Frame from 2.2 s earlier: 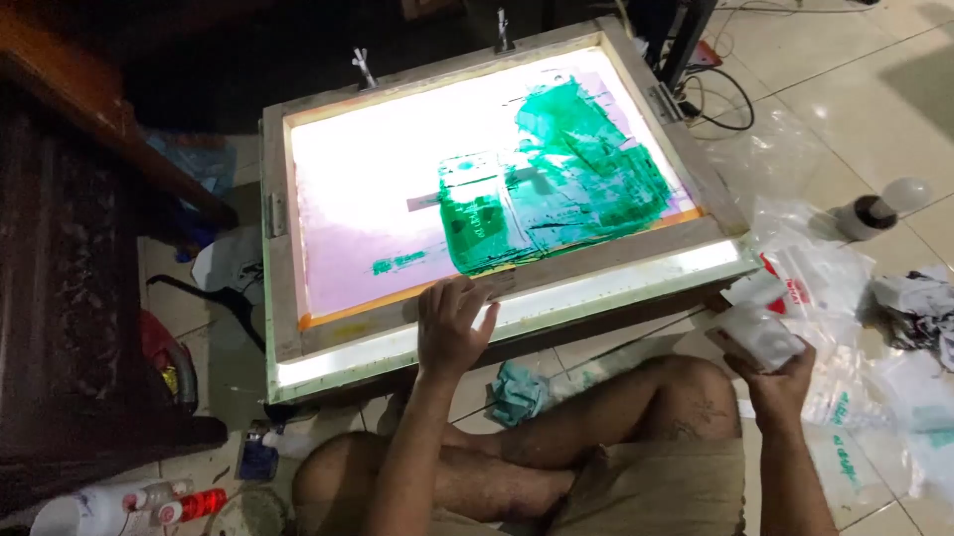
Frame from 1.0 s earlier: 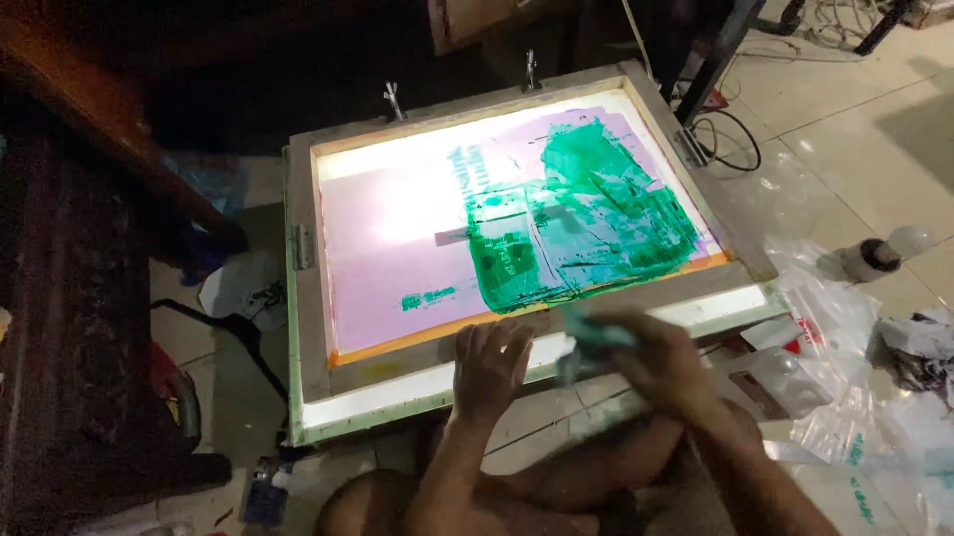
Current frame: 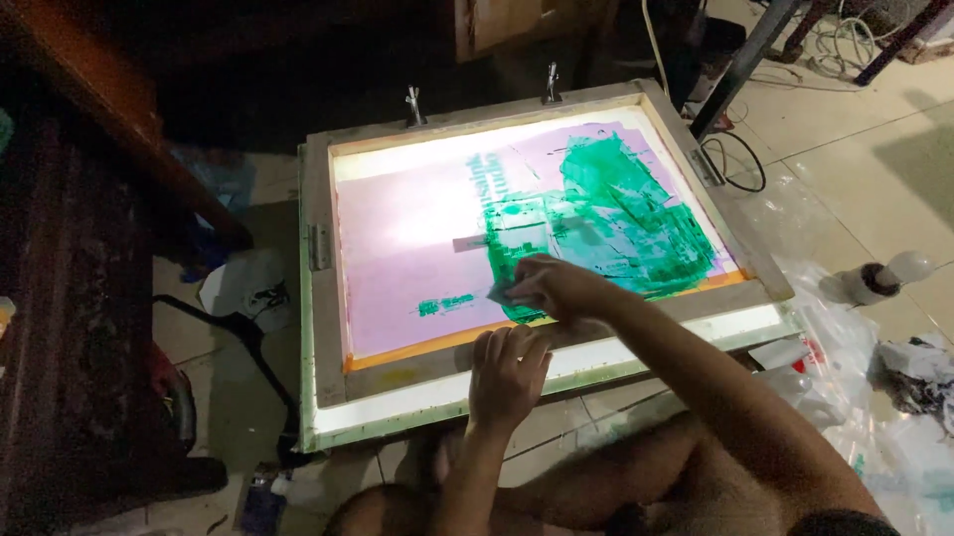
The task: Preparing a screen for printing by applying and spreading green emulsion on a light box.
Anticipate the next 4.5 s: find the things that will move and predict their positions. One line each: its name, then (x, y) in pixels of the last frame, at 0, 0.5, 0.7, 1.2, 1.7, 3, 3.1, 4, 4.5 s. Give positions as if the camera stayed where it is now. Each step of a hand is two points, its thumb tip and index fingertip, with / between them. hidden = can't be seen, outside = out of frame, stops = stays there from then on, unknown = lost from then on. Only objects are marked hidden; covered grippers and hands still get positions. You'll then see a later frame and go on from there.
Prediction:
green-stained rag: (510, 292) (533, 240) (523, 288) (546, 267) (526, 243) (531, 285) (551, 292) (528, 280) (548, 235)
right hand: (526, 300)/(511, 300) (545, 246)/(533, 244) (527, 298)/(516, 299) (551, 274)/(540, 272) (524, 249)/(520, 251) (520, 293)/(520, 293) (551, 300)/(543, 298) (524, 295)/(517, 296) (548, 241)/(543, 235)

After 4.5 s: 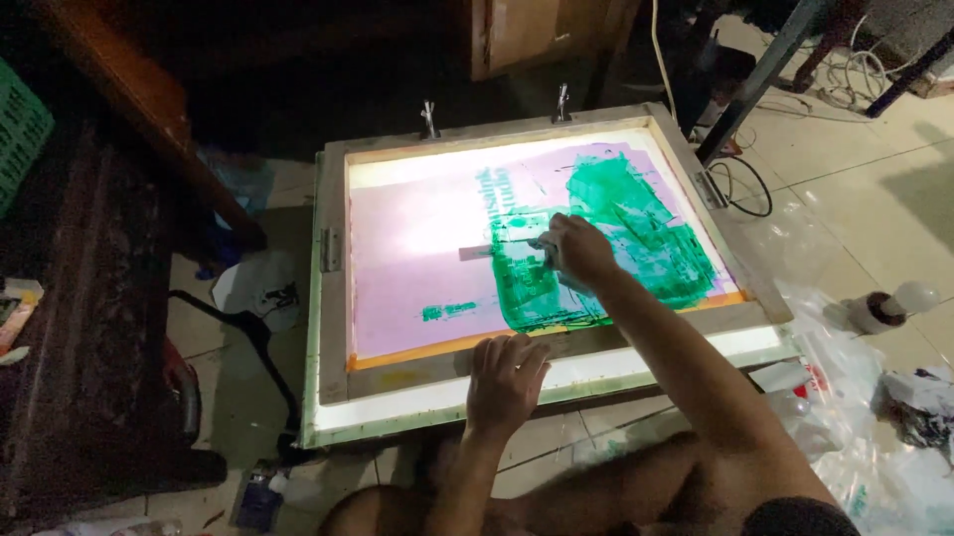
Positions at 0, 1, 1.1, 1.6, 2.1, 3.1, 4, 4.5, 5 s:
green-stained rag: (549, 246) (545, 277) (553, 250) (541, 244) (549, 293) (573, 291) (667, 434) (743, 429) (881, 485)
left hand: (545, 361)/(545, 352) (545, 361)/(545, 349) (544, 360)/(543, 349) (544, 361)/(544, 349) (547, 361)/(544, 352) (545, 361)/(543, 348) (656, 438)/(652, 410) (761, 471)/(775, 450) (855, 495)/(777, 427)
right hand: (550, 253)/(545, 246) (543, 295)/(534, 295) (534, 242)/(530, 237) (542, 257)/(538, 244) (561, 315)/(543, 306) (571, 300)/(555, 286) (678, 430)/(678, 404) (758, 439)/(747, 434) (899, 484)/(910, 475)

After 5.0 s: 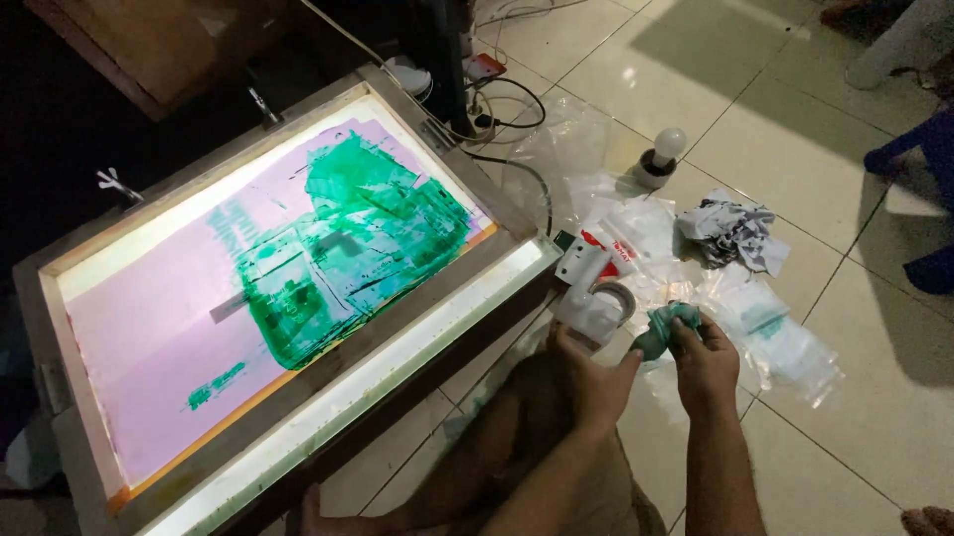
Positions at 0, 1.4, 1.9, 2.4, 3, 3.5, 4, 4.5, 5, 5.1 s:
white plastic solvent jug: (586, 316) (593, 320) (490, 390) (311, 421) (193, 416) (81, 467) outside outside outside outside
green-stained rag: (665, 329) (650, 327) (606, 398) (478, 406) (384, 398) (326, 413) (306, 435) stops
left hand: (638, 353)/(571, 324) (601, 349)/(582, 307) (494, 410)/(493, 373) (342, 430)/(335, 420) (240, 435)/(227, 419) (146, 478)/(122, 467) (92, 502)/(60, 498) (75, 498)/(54, 491) (90, 489)/(68, 478) (92, 488)/(73, 475)
right hand: (674, 322)/(681, 309) (658, 324)/(666, 309) (617, 400)/(603, 359) (484, 401)/(469, 367) (384, 388)/(378, 371) (327, 404)/(319, 388) (310, 424)/(298, 410) (310, 428)/(297, 426) stops

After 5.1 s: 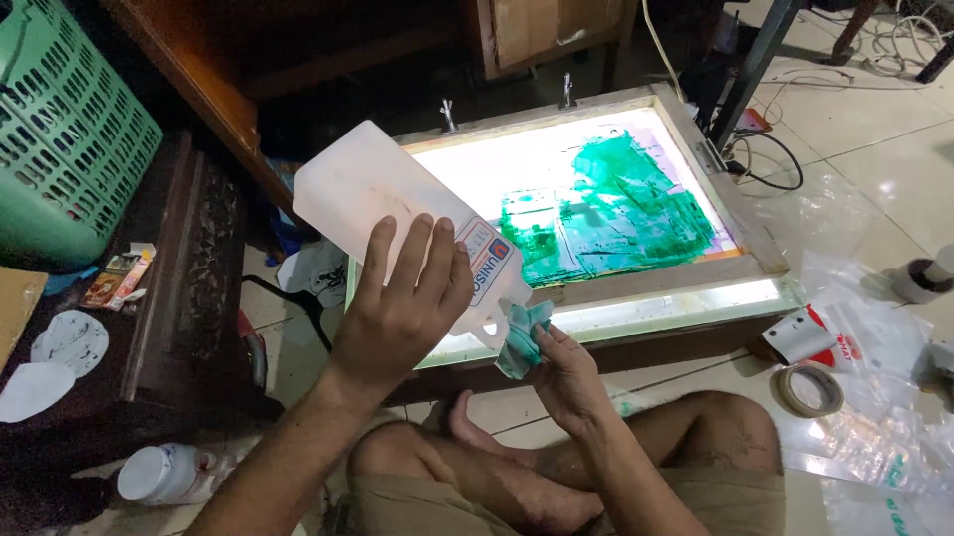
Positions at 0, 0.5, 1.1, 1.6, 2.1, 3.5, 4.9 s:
white plastic solvent jug: (405, 234) (407, 236) (412, 234) (422, 259) (483, 351) (521, 390) (521, 390)
green-stained rag: (522, 337) (524, 334) (526, 333) (534, 332) (567, 335) (577, 349) (522, 138)
wooden screen-printing frame: (540, 210) (540, 210) (540, 210) (540, 210) (540, 210) (545, 215) (537, 30)
left hand: (450, 272)/(463, 253) (448, 273)/(461, 253) (454, 262)/(463, 250) (447, 274)/(453, 261) (479, 389)/(453, 327) (507, 325)/(510, 303) (464, 39)/(485, 14)
right hand: (535, 323)/(520, 319) (537, 323)/(524, 319) (541, 325)/(524, 317) (550, 323)/(527, 311) (587, 330)/(558, 309) (598, 342)/(574, 331) (526, 135)/(527, 136)

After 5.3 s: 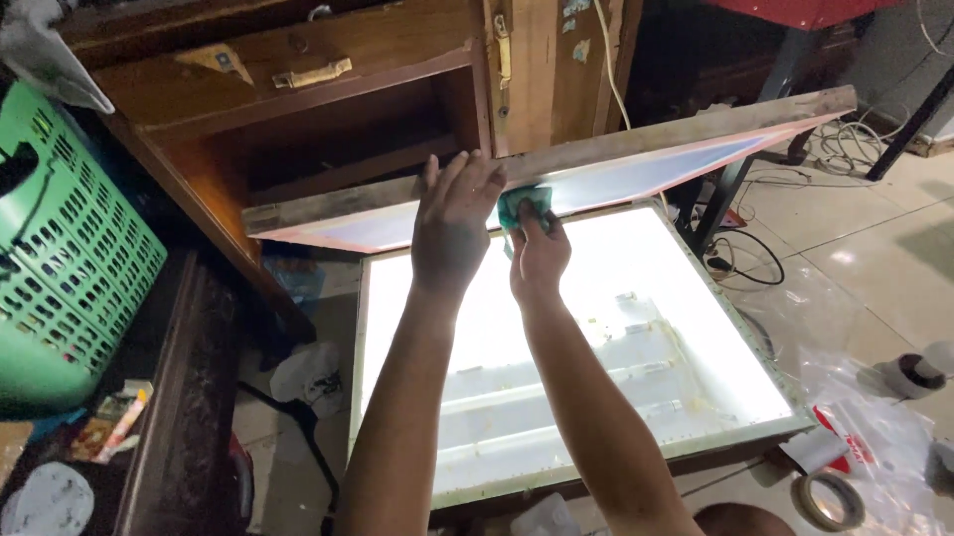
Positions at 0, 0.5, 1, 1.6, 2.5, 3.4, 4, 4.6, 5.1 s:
green-stained rag: (523, 207) (524, 214) (522, 213) (517, 224) (520, 229) (520, 225) (534, 225) (529, 228) (526, 238)
wooden screen-printing frame: (544, 177) (540, 181) (544, 180) (545, 192) (547, 190) (548, 190) (546, 194) (551, 195) (550, 206)
left hand: (483, 191)/(504, 173) (480, 198)/(497, 183) (485, 200)/(502, 180) (480, 212)/(502, 195) (485, 204)/(503, 193) (485, 210)/(506, 195) (482, 211)/(504, 197) (484, 215)/(503, 202) (488, 234)/(506, 221)
right hand: (520, 207)/(533, 203) (522, 206)/(535, 202) (529, 207)/(535, 204) (521, 218)/(524, 214) (520, 230)/(515, 224) (520, 220)/(526, 215) (530, 221)/(541, 214) (530, 223)/(542, 217) (537, 236)/(537, 234)

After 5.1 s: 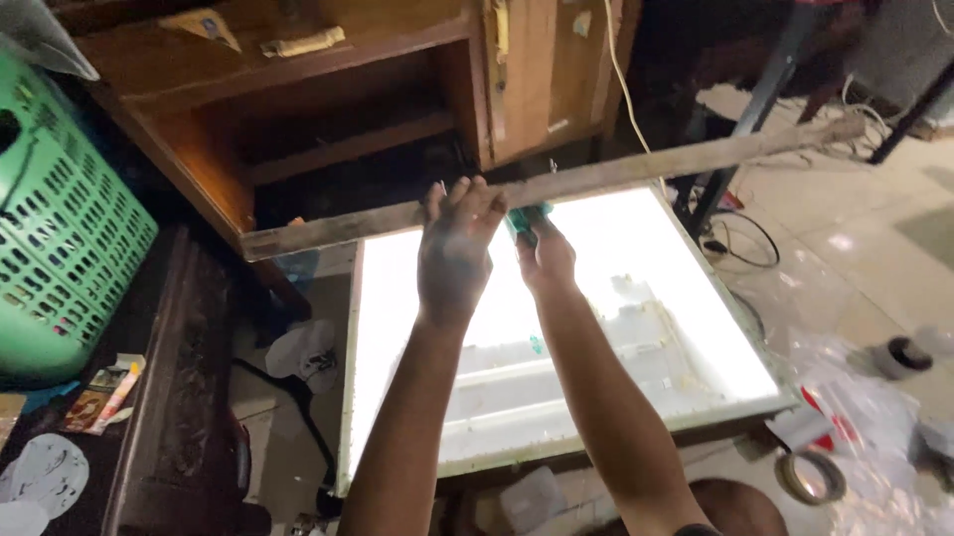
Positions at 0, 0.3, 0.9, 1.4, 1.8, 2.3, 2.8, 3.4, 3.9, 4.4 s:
green-stained rag: (525, 220) (513, 226) (525, 233) (588, 340) (518, 242) (525, 251) (766, 473) hidden hidden hidden
wooden screen-printing frame: (549, 186) (549, 188) (551, 193) (558, 221) (559, 211) (552, 215) (565, 305) (537, 320) (547, 313) (545, 315)
clear plastic bag with green print: hidden hidden hidden hidden hidden hidden outside outside outside (872, 492)
left hand: (485, 214)/(504, 201) (486, 216)/(506, 202) (487, 220)/(506, 205) (485, 248)/(507, 236) (494, 239)/(510, 226) (490, 241)/(509, 232) (520, 369)/(530, 368) (510, 417)/(523, 412) (496, 422)/(527, 414) (497, 419)/(523, 412)
right hand: (536, 218)/(535, 216) (526, 218)/(525, 217) (538, 219)/(536, 211) (598, 333)/(597, 330) (526, 232)/(530, 226) (544, 240)/(538, 232) (790, 446)/(793, 444) outside outside (907, 509)/(902, 524)

